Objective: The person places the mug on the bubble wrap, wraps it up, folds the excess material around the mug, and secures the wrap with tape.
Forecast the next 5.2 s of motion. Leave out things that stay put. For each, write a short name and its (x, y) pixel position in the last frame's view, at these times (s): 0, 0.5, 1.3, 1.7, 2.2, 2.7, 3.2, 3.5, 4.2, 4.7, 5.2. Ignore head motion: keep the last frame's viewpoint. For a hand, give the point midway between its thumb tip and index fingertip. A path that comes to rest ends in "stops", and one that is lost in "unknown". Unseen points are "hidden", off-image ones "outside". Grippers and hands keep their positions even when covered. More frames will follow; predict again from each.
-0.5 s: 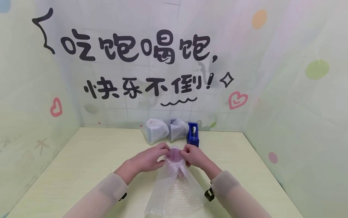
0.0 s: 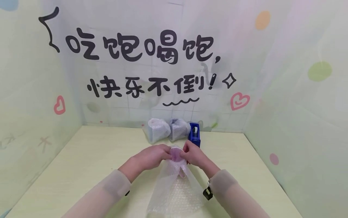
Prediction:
bubble wrap sheet: (175, 187) (176, 186) (179, 179) (179, 179) (180, 179) (180, 178) (180, 176) (173, 167) (172, 161) stops
left hand: (164, 158) (165, 159) (164, 159) (163, 159) (163, 160) (162, 160) (162, 160) (162, 161) (164, 156) (163, 149) (164, 157)
right hand: (178, 153) (178, 153) (174, 151) (174, 151) (174, 151) (175, 153) (178, 199) (172, 171) (168, 148) (171, 145) (170, 161)

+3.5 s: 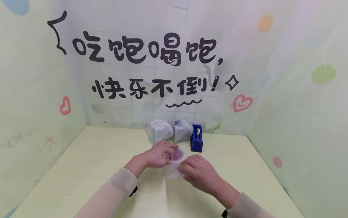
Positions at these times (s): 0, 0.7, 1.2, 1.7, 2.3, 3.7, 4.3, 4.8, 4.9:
bubble wrap sheet: (176, 168) (175, 162) (175, 161) (175, 163) (175, 162) (172, 173) stops
left hand: (165, 161) (167, 157) (166, 149) (167, 157) (168, 163) (162, 154) (168, 157) stops
right hand: (175, 172) (171, 149) (174, 145) (172, 161) (174, 159) (170, 166) (170, 166) (172, 173) (169, 183)

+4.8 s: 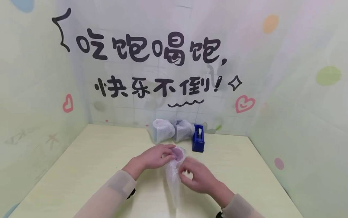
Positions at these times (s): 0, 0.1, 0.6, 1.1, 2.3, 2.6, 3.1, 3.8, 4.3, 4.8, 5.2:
bubble wrap sheet: (173, 173) (173, 173) (174, 171) (174, 170) (172, 168) (173, 173) (174, 173) (173, 166) (174, 166) (174, 165) (173, 163)
right hand: (173, 172) (171, 183) (168, 201) (167, 190) (172, 178) (169, 188) (172, 190) (171, 176) (172, 166) (173, 163) (169, 166)

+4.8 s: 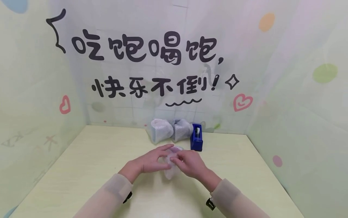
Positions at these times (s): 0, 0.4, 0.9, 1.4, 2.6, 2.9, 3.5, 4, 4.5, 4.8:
right hand: (170, 162) (166, 165) (167, 166) (167, 164) (168, 164) (171, 158) (194, 137) (197, 138) (195, 137) (194, 136)

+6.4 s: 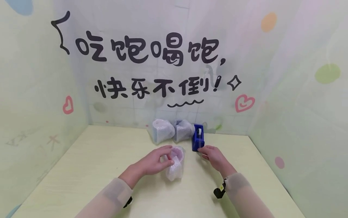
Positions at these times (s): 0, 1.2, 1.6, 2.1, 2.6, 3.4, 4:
strip of clear tape: (198, 146) (200, 157) (199, 158) (199, 146) (199, 147) (194, 151) (180, 150)
right hand: (194, 151) (195, 169) (197, 170) (195, 146) (193, 146) (189, 148) (178, 147)

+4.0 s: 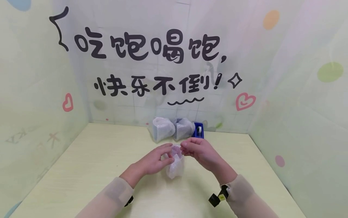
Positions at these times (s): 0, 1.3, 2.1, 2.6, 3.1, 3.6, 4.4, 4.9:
strip of clear tape: (180, 148) (175, 142) (173, 143) (173, 143) (171, 146) (172, 147) (174, 148) hidden
left hand: (167, 159) (169, 160) (168, 159) (168, 159) (168, 159) (170, 158) (167, 148) (162, 145)
right hand: (178, 146) (170, 134) (168, 138) (171, 141) (168, 148) (168, 147) (173, 146) (174, 167)

